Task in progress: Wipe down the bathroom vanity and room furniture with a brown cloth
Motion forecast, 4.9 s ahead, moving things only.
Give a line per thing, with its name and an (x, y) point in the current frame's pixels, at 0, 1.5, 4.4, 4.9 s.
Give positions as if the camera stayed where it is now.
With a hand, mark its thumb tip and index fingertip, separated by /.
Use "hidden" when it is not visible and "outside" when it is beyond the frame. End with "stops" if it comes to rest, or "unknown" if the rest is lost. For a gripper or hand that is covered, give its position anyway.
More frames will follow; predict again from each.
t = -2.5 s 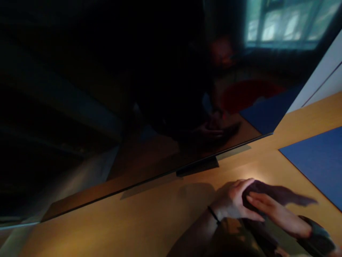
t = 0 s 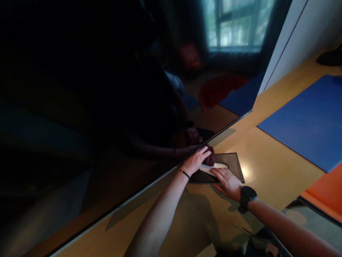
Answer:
brown cloth: (209, 156) (215, 179) (206, 213) (206, 213)
dark tissue box: (218, 168) (194, 162) stops
left hand: (204, 158)/(212, 154) (210, 183)/(207, 166) (127, 204)/(125, 201) (128, 204)/(127, 204)

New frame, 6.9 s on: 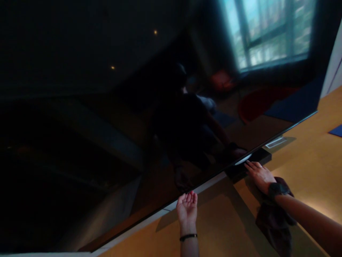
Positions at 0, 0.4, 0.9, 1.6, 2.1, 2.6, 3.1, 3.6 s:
right hand: (249, 170)/(245, 166) (248, 170)/(244, 165) (248, 170)/(244, 165) (249, 170)/(245, 165) (250, 170)/(246, 164) (250, 170)/(245, 165) (253, 170)/(244, 164) (277, 188)/(271, 176)

